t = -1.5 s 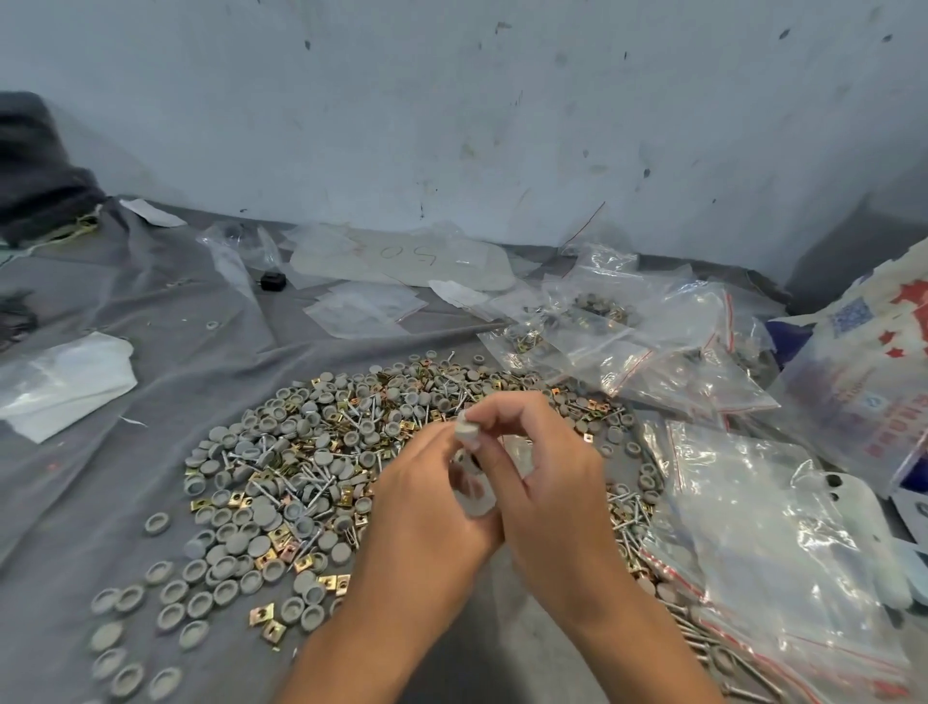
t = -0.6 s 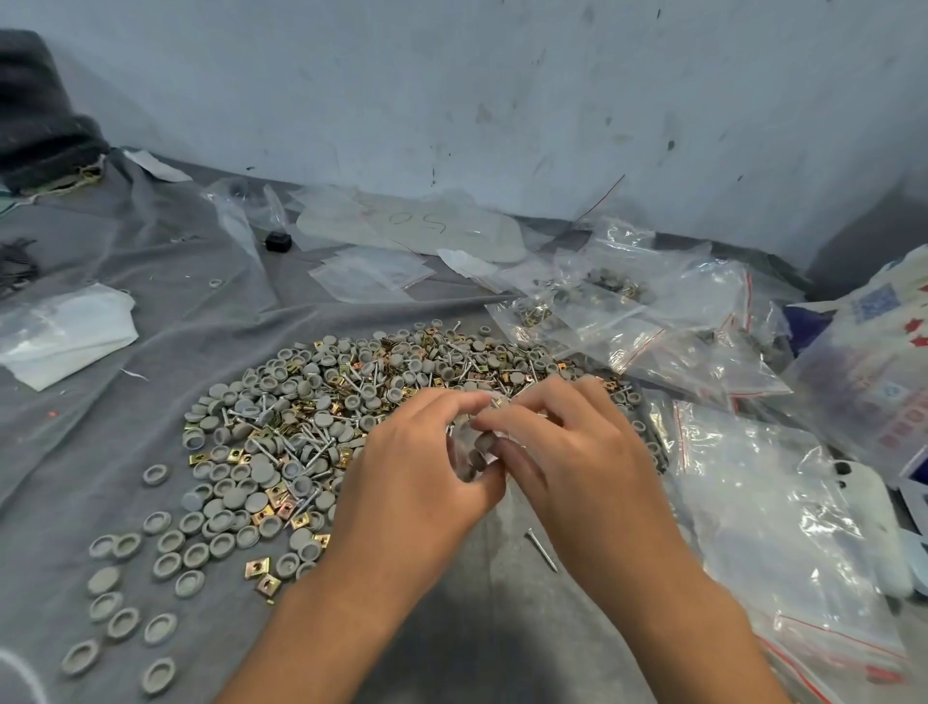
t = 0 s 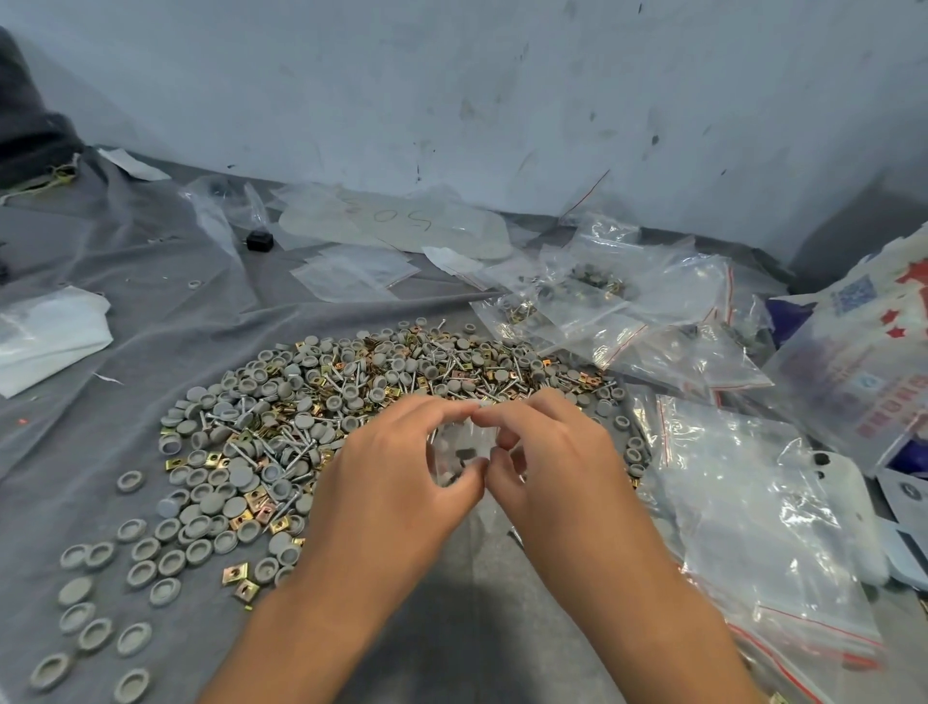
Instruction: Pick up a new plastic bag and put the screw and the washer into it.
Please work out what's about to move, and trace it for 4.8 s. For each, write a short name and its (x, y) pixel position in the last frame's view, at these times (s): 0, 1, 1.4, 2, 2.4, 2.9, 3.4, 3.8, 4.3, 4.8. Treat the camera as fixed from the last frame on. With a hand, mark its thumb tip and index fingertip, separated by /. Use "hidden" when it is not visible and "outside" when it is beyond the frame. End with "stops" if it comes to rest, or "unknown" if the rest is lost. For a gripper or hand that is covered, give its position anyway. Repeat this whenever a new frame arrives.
clear zip bag with red seal: (461, 453) (430, 411) (464, 430) (462, 436) (426, 395) (439, 433) (448, 457) (453, 468) (455, 458) (454, 458)
silver screw: (516, 537) (516, 537) (516, 537) (516, 537) (516, 537) (505, 497) (496, 463) (453, 450) hidden hidden
left hand: (490, 461)/(490, 407) (405, 398)/(413, 354) (477, 458)/(484, 381) (481, 466)/(487, 399) (407, 409)/(444, 353) (463, 442)/(466, 390) (475, 473)/(467, 404) (485, 484)/(481, 441) (484, 476)/(477, 404) (482, 477)/(476, 405)
right hand: (490, 443)/(464, 404) (635, 447)/(626, 443) (501, 411)/(494, 389) (480, 424)/(506, 414) (536, 393)/(544, 395) (513, 478)/(524, 493) (502, 455)/(494, 444) (457, 435)/(446, 423) (492, 454)/(506, 436) (506, 453)/(509, 452)

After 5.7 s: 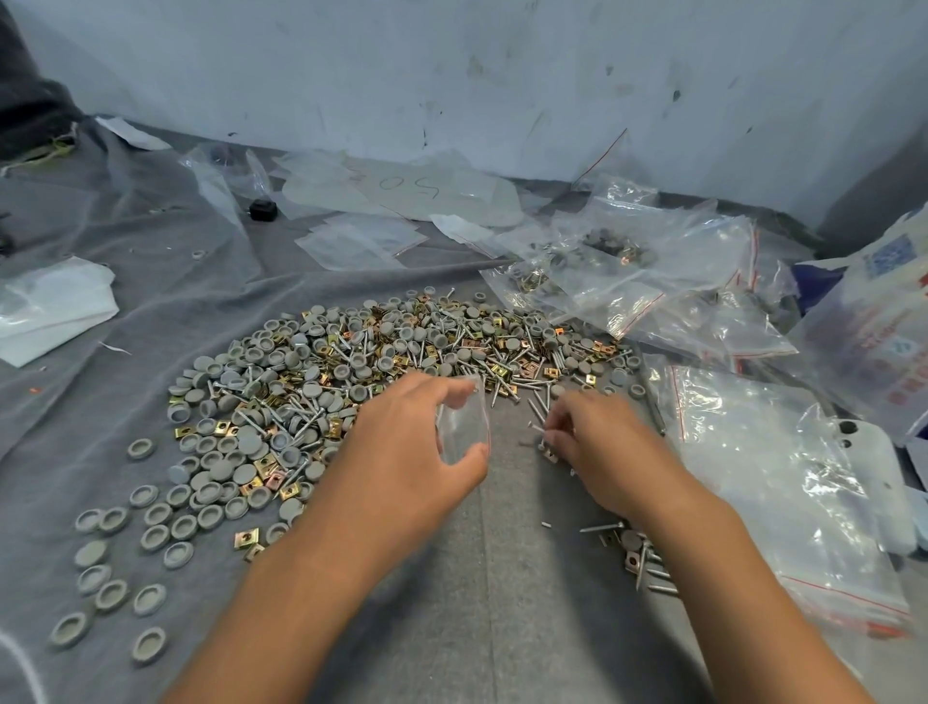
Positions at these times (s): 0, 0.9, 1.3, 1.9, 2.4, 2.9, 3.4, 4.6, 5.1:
silver screw: hidden hidden hidden hidden hidden (515, 417) (476, 421) hidden hidden
left hand: (493, 441)/(485, 367) (498, 449)/(489, 383) (494, 446)/(488, 372) (490, 448)/(485, 371) (488, 445)/(483, 369) (489, 445)/(483, 373) (492, 445)/(484, 377) (464, 421)/(477, 369) (492, 440)/(483, 375)
right hand: (538, 428)/(544, 430) (505, 409)/(492, 403) (525, 400)/(513, 385) (513, 400)/(512, 387) (544, 389)/(539, 396) (534, 416)/(531, 408) (491, 416)/(467, 399) (512, 397)/(509, 389) (500, 365)/(489, 361)

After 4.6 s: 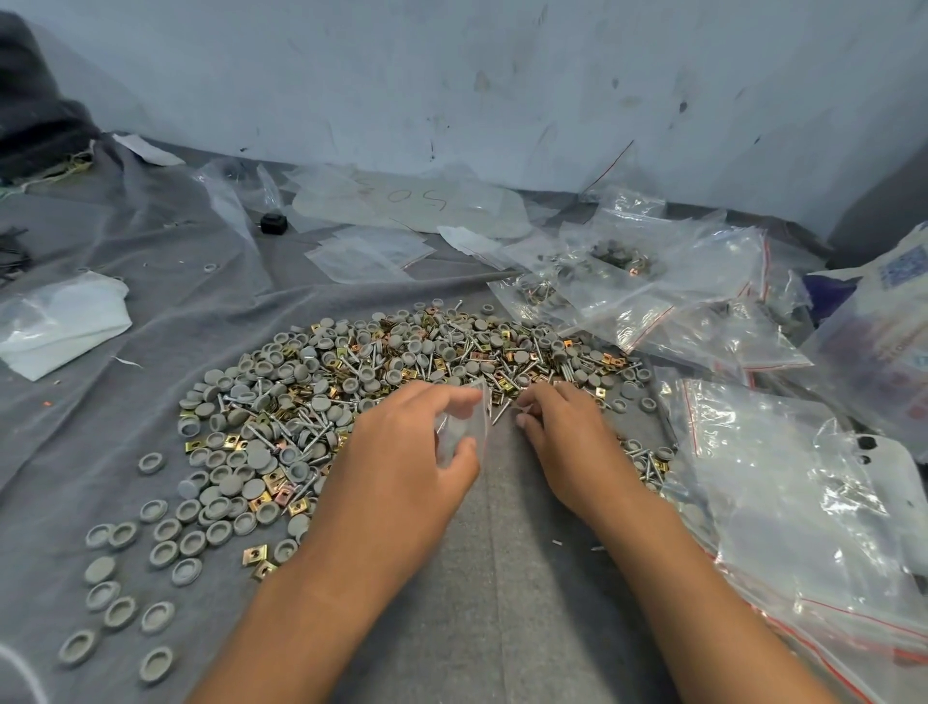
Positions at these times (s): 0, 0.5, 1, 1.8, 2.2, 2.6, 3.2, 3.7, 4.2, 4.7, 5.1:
brass square clip nuts: hidden hidden hidden hidden hidden hidden (522, 426) (516, 448) (508, 474) (491, 418) (484, 421)
left hand: (474, 436)/(486, 384) (502, 456)/(492, 390) (506, 457)/(503, 390) (492, 456)/(491, 389) (489, 451)/(490, 388) (484, 444)/(482, 381) (494, 454)/(492, 394) (493, 455)/(494, 398) (483, 448)/(481, 390) (497, 454)/(493, 394) (498, 457)/(498, 401)
right hand: (521, 410)/(518, 403) (510, 381)/(499, 377) (479, 430)/(488, 402) (550, 462)/(549, 466) (524, 375)/(504, 376) (508, 392)/(499, 379) (506, 425)/(500, 410) (517, 414)/(506, 413) (484, 490)/(480, 463) (484, 431)/(487, 388) (472, 431)/(479, 407)

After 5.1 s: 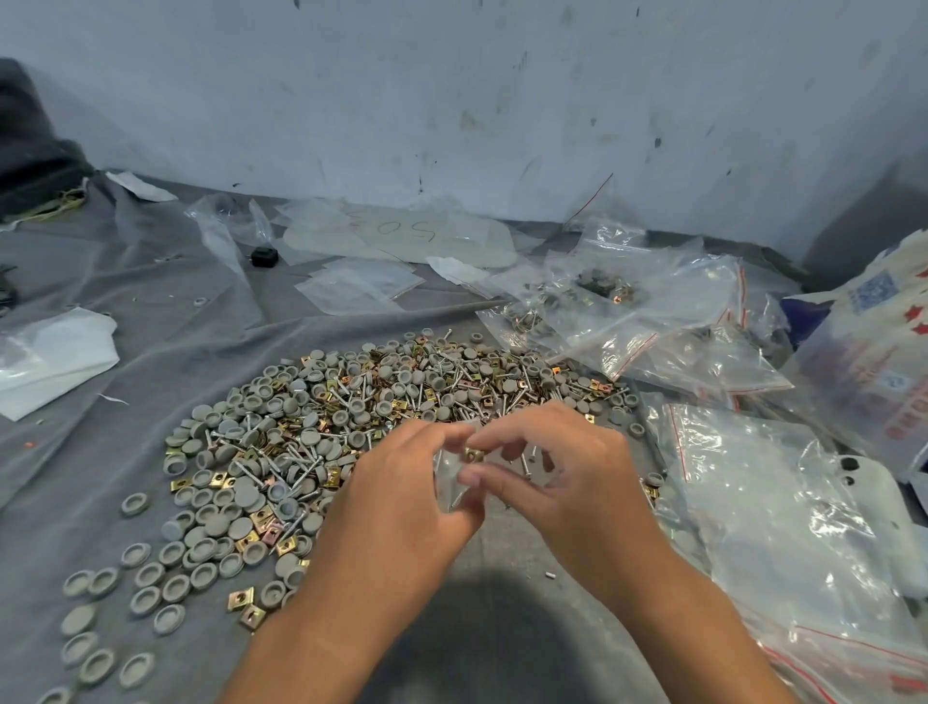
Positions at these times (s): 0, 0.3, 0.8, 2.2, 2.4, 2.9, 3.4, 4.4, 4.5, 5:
clear zip bag with red seal: (452, 479) (463, 473) (460, 470) (456, 461) (455, 459) (443, 473) (448, 479) (473, 463) (474, 462) (458, 458)
left hand: (487, 489)/(487, 433) (494, 488)/(487, 422) (491, 488)/(489, 422) (484, 461)/(490, 418) (516, 483)/(504, 419) (468, 431)/(431, 389) (477, 433)/(435, 391) (462, 432)/(411, 402) (457, 427)/(399, 402) (427, 402)/(374, 384)
right hand: (461, 465)/(468, 440) (552, 409)/(551, 405) (504, 425)/(502, 416) (496, 422)/(477, 388) (496, 410)/(490, 412) (493, 413)/(489, 419) (476, 423)/(471, 421) (496, 406)/(510, 384) (496, 407)/(515, 372) (517, 396)/(537, 360)

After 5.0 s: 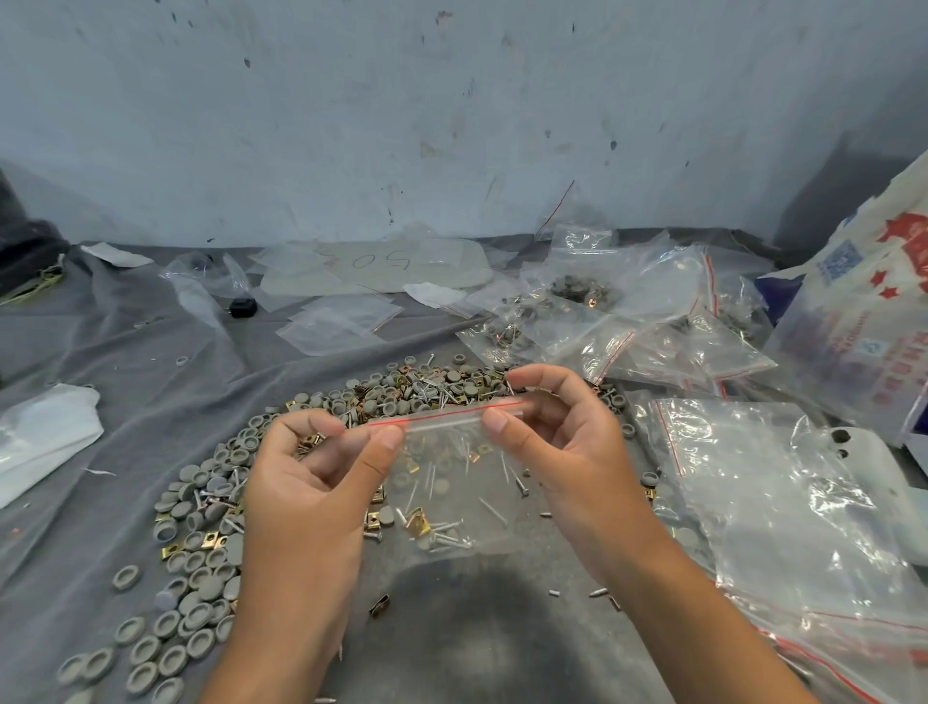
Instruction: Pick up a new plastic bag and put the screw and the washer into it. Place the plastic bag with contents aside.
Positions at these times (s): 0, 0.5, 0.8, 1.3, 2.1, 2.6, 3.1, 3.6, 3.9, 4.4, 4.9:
clear zip bag with red seal: (447, 485) (447, 509) (461, 502) (523, 406) (550, 312) stops
clear zip bag with red seal: (779, 517) (779, 517) (779, 517) (779, 517) (770, 504) (637, 470) (392, 420) (417, 479) (451, 455) (346, 461) (155, 491)
left hand: (396, 437)/(344, 426) (441, 452)/(378, 447) (452, 482)/(393, 431) (396, 431)/(373, 403) (393, 423)/(391, 405) (503, 479)/(496, 441) (351, 417)/(363, 415) (367, 427)/(316, 411) (468, 468)/(447, 478) (348, 443)/(338, 443) (170, 413)/(229, 409)
right hand: (486, 418)/(504, 379) (457, 454)/(471, 397) (464, 451)/(477, 410) (506, 319)/(488, 311) (767, 526)/(751, 502) (632, 394)/(592, 357) (512, 447)/(487, 418) (475, 463)/(483, 432) (451, 472)/(474, 438) (488, 472)/(497, 455) (297, 676)/(278, 629)

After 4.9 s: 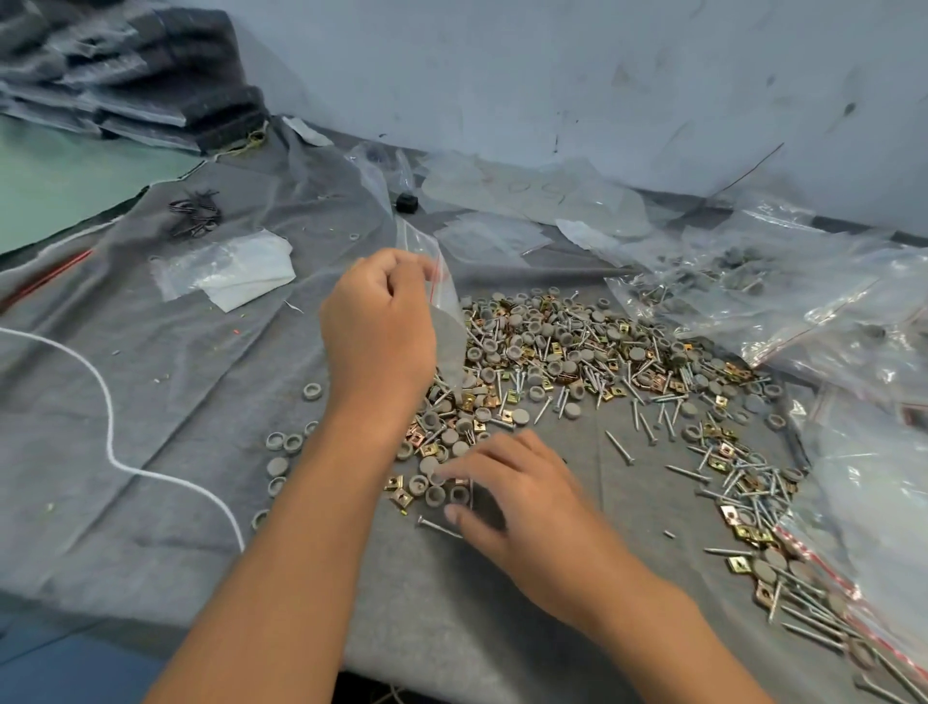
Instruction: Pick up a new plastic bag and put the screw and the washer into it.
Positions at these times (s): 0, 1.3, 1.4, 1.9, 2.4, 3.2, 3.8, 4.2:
clear zip bag with red seal: (439, 305) (549, 405) (562, 407) (452, 270) (473, 320) (581, 403) (469, 282) (451, 266)
grey plastic cap washer: (460, 495) (565, 405) (576, 400) hidden hidden hidden hidden hidden
left hand: (402, 261)/(442, 273) (553, 423)/(561, 378) (563, 429)/(575, 383) (464, 281)/(434, 226) (481, 335)/(466, 275) (575, 417)/(586, 365) (481, 298)/(455, 234) (478, 299)/(452, 236)
right hand: (444, 506)/(431, 467) (549, 408)/(553, 386) (562, 403)/(580, 386) (508, 457)/(504, 436) (449, 489)/(438, 462) (566, 386)/(576, 364) (544, 411)/(542, 385) (528, 390)/(535, 375)

